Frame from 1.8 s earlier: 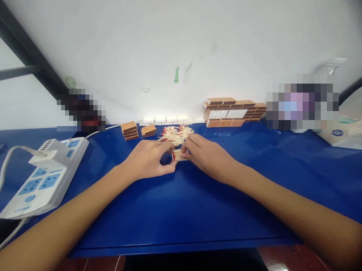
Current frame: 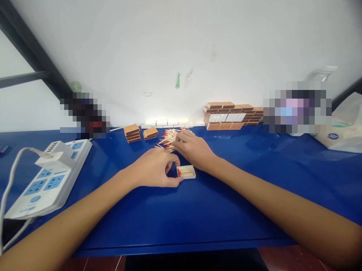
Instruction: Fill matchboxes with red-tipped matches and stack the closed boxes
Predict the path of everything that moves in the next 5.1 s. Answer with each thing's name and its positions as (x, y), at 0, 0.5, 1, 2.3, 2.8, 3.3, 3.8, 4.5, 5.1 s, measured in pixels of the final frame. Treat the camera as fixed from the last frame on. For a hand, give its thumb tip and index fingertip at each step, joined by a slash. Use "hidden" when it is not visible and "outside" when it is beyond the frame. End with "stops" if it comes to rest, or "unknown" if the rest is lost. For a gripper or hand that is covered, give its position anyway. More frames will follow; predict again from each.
white matchbox tray: (186, 172) (180, 159) (181, 160) (179, 164) (177, 151) (170, 141) (172, 142) (181, 159) (181, 161)
left hand: (180, 179)/(178, 173) (175, 164)/(170, 161) (176, 166)/(172, 161) (178, 171)/(173, 165) (169, 156)/(168, 149) (164, 146)/(160, 140) (165, 148)/(161, 142) (177, 164)/(171, 159) (177, 168)/(172, 161)
right hand: (175, 147)/(177, 150) (186, 148)/(188, 150) (187, 156)/(187, 158) (182, 166)/(184, 168) (190, 143)/(191, 146) (183, 145)/(184, 146) (187, 140)/(189, 140) (186, 156)/(186, 155) (186, 159)/(188, 159)

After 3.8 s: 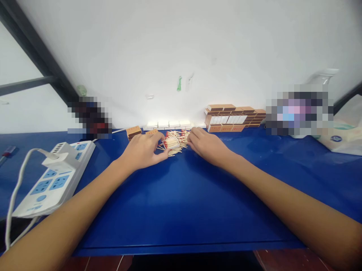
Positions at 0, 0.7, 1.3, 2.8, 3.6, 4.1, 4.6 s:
white matchbox tray: (173, 143) (182, 160) (183, 162) (183, 163) (184, 156) (183, 156) (178, 142)
brown matchbox sleeve: (244, 108) (244, 108) (244, 108) (244, 108) (244, 108) (244, 108) (226, 117)
left hand: (167, 149)/(163, 143) (178, 165)/(173, 160) (178, 168)/(174, 162) (180, 169)/(174, 163) (178, 163)/(176, 155) (178, 161)/(177, 154) (174, 150)/(171, 143)
right hand: (188, 141)/(190, 141) (187, 157)/(188, 156) (187, 160)/(189, 160) (192, 146)/(192, 149) (263, 101)/(261, 103) (249, 108)/(255, 110) unknown

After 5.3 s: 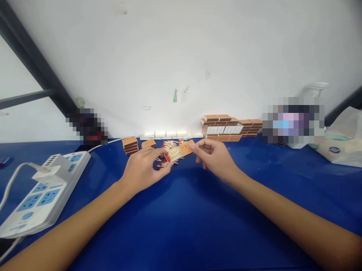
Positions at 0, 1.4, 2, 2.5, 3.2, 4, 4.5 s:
brown matchbox sleeve: (187, 148) (156, 137) (148, 142) stops
white matchbox tray: hidden hidden (181, 135) (181, 135) (177, 181) (194, 212) (182, 182)
small bunch of red-tipped matches: hidden hidden hidden hidden hidden (164, 167) (186, 165)
left hand: (171, 162)/(167, 153) (154, 146)/(151, 136) (150, 147)/(152, 141) (167, 164)/(166, 164) (176, 187)/(172, 179) (191, 220)/(187, 204) (178, 188)/(176, 179)
right hand: (189, 145)/(193, 151) (183, 159)/(178, 155) (187, 158)/(188, 162) (182, 136)/(182, 135) (179, 170)/(180, 174) (168, 168)/(171, 168) (187, 164)/(193, 165)

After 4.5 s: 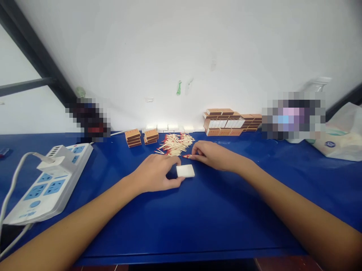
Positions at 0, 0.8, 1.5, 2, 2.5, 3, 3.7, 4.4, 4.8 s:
white matchbox tray: (186, 172) (182, 164) (182, 164) (181, 165) (183, 167) (182, 165) (182, 167) (180, 168) (184, 168)
small bunch of red-tipped matches: (188, 157) (189, 155) (194, 156) (182, 167) hidden hidden hidden hidden hidden
left hand: (181, 178)/(179, 170) (178, 171)/(175, 164) (180, 171)/(176, 163) (180, 172)/(175, 165) (180, 172)/(175, 164) (180, 172)/(175, 163) (180, 173)/(174, 166) stops
right hand: (190, 156)/(195, 157) (191, 154)/(196, 157) (190, 160)/(192, 161) (186, 165)/(191, 169) (192, 156)/(194, 152) (192, 154)/(196, 157) (187, 162)/(190, 162) (182, 166)/(185, 167) (187, 162)/(189, 164)

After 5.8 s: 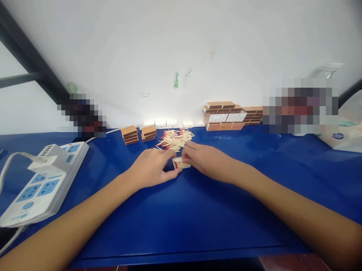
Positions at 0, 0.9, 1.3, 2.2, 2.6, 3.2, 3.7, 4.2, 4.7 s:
white matchbox tray: (181, 163) (185, 168) (185, 166) (180, 159) (182, 161) (186, 166) (185, 165) (180, 157) (179, 155)
small bunch of red-tipped matches: hidden hidden hidden hidden hidden hidden hidden (185, 135) (179, 145)
left hand: (179, 169)/(173, 162) (181, 175)/(178, 165) (181, 174)/(177, 165) (178, 165)/(173, 159) (179, 167)/(174, 160) (182, 173)/(177, 164) (181, 171)/(177, 162) (177, 163)/(171, 157) (176, 162)/(169, 156)
right hand: (186, 158)/(187, 161) (185, 147)/(188, 145) (182, 145)/(186, 146) (182, 158)/(184, 159) (186, 150)/(187, 151) (186, 138)/(186, 137) (185, 138)/(188, 139) (188, 135)/(190, 136) (187, 145)/(187, 147)

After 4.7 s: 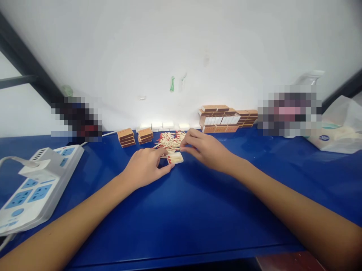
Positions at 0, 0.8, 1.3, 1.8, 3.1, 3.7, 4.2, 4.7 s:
small bunch of red-tipped matches: (176, 148) (175, 156) (176, 157) (176, 159) hidden hidden hidden hidden
right hand: (183, 148)/(184, 150) (181, 156)/(183, 159) (177, 156)/(178, 158) (179, 158)/(179, 159) (178, 163)/(178, 164) (184, 151)/(186, 153) (180, 156)/(181, 158) (183, 146)/(186, 147)

